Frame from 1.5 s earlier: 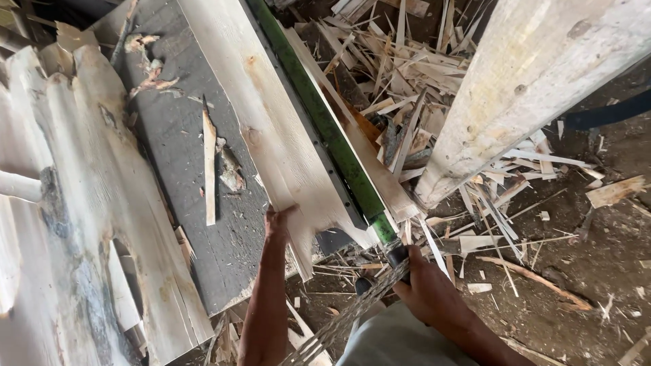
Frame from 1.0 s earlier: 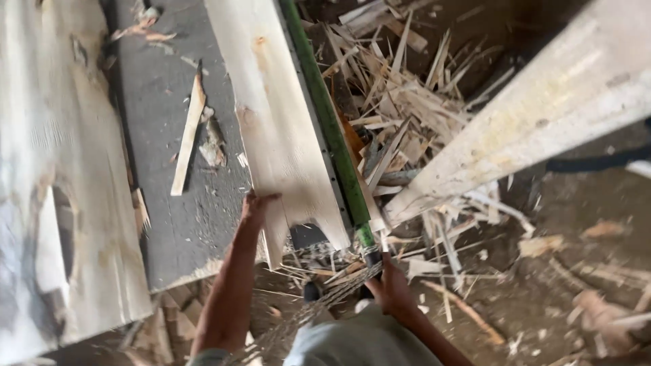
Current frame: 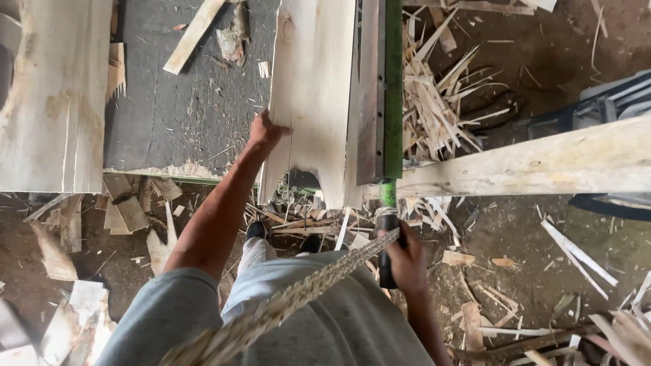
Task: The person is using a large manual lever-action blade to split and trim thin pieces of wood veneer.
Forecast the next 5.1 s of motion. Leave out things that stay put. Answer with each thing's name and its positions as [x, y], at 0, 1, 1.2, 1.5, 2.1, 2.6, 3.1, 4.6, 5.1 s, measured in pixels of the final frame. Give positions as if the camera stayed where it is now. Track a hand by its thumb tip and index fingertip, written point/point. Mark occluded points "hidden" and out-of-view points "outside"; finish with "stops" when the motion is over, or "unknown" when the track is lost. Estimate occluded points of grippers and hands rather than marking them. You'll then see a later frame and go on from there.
green lever blade with black handle: [387, 117] [381, 102] [381, 102] [381, 102] [389, 59] [397, 63] [405, 64] [443, 84] [439, 91]
long pale wood veneer sheet: [313, 94] [304, 97] [304, 99] [303, 78] [314, 38] [323, 43] [327, 42] [309, 55] [330, 76]
left hand: [293, 129]/[283, 114] [341, 142]/[318, 110] [340, 141]/[318, 109] [340, 143]/[317, 111] [291, 129]/[262, 105] [345, 135]/[319, 104] [308, 114]/[271, 90] [283, 162]/[274, 140] [299, 154]/[291, 130]
right hand: [382, 232]/[381, 227] [350, 182]/[350, 183] [348, 188]/[349, 189] [353, 188]/[354, 186] [427, 223]/[391, 215] [379, 246]/[392, 220] [381, 252]/[393, 223] [390, 270]/[397, 231] [390, 263]/[396, 230]

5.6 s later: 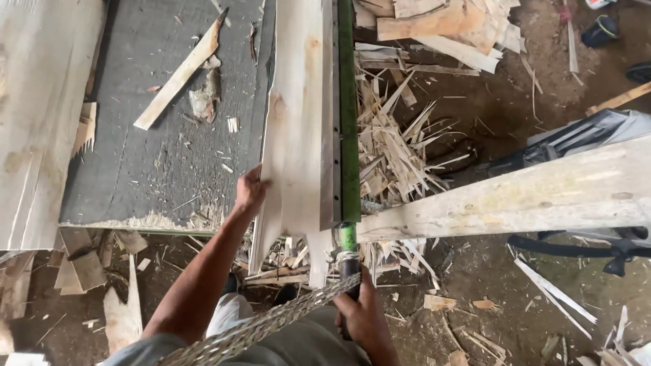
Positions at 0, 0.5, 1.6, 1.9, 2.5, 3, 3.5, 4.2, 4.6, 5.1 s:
green lever blade with black handle: [346, 137] [339, 138] [331, 133] [327, 137] [339, 162] [337, 156] [344, 143] [343, 140] [346, 137] [348, 136]
long pale wood veneer sheet: [297, 127] [291, 112] [288, 123] [285, 127] [291, 151] [290, 143] [282, 127] [286, 116] [295, 130] [303, 150]
left hand: [270, 185]/[264, 166] [274, 169]/[267, 151] [275, 188]/[260, 166] [274, 184]/[264, 162] [278, 185]/[268, 163] [277, 183]/[265, 162] [315, 203]/[288, 170] [295, 189]/[289, 167] [264, 203]/[262, 177] [281, 251]/[273, 219]
right hand: [336, 295]/[347, 261] [329, 287]/[343, 266] [328, 294]/[333, 277] [331, 292]/[339, 262] [334, 286]/[338, 267] [332, 284]/[339, 266] [338, 290]/[347, 273] [337, 291]/[347, 276] [338, 292]/[346, 277] [347, 294]/[351, 267]

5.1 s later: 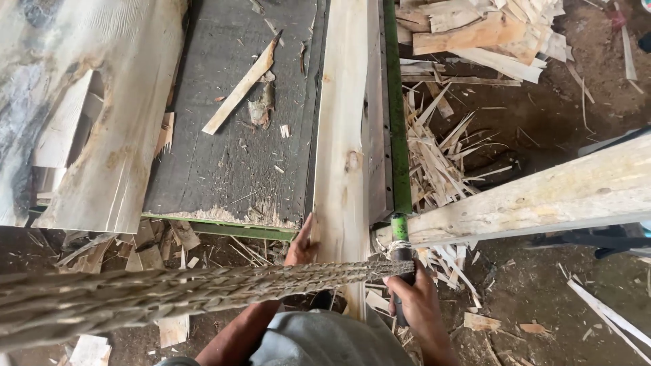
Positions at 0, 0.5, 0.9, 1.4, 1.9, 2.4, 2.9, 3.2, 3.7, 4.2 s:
green lever blade with black handle: [394, 137] [387, 132] [391, 137] [395, 140] [387, 141] [378, 144] [380, 154] [369, 157] [382, 143] [393, 152]
long pale wood veneer sheet: [343, 153] [348, 128] [354, 130] [356, 133] [352, 132] [350, 132] [347, 143] [344, 139] [336, 125] [321, 123]
left hand: [317, 247]/[311, 215] [337, 217]/[327, 192] [344, 210]/[336, 184] [347, 204]/[338, 180] [345, 204]/[336, 181] [338, 196]/[332, 168] [335, 199]/[333, 171] [335, 202]/[332, 172] [317, 204]/[312, 170] [297, 197]/[290, 184]
right hand: [387, 283]/[391, 259] [384, 276]/[387, 255] [381, 272]/[388, 263] [386, 277]/[392, 260] [385, 273]/[389, 259] [373, 270]/[379, 253] [372, 264]/[379, 257] [363, 271]/[370, 259] [376, 269]/[382, 255] [378, 264]/[387, 250]

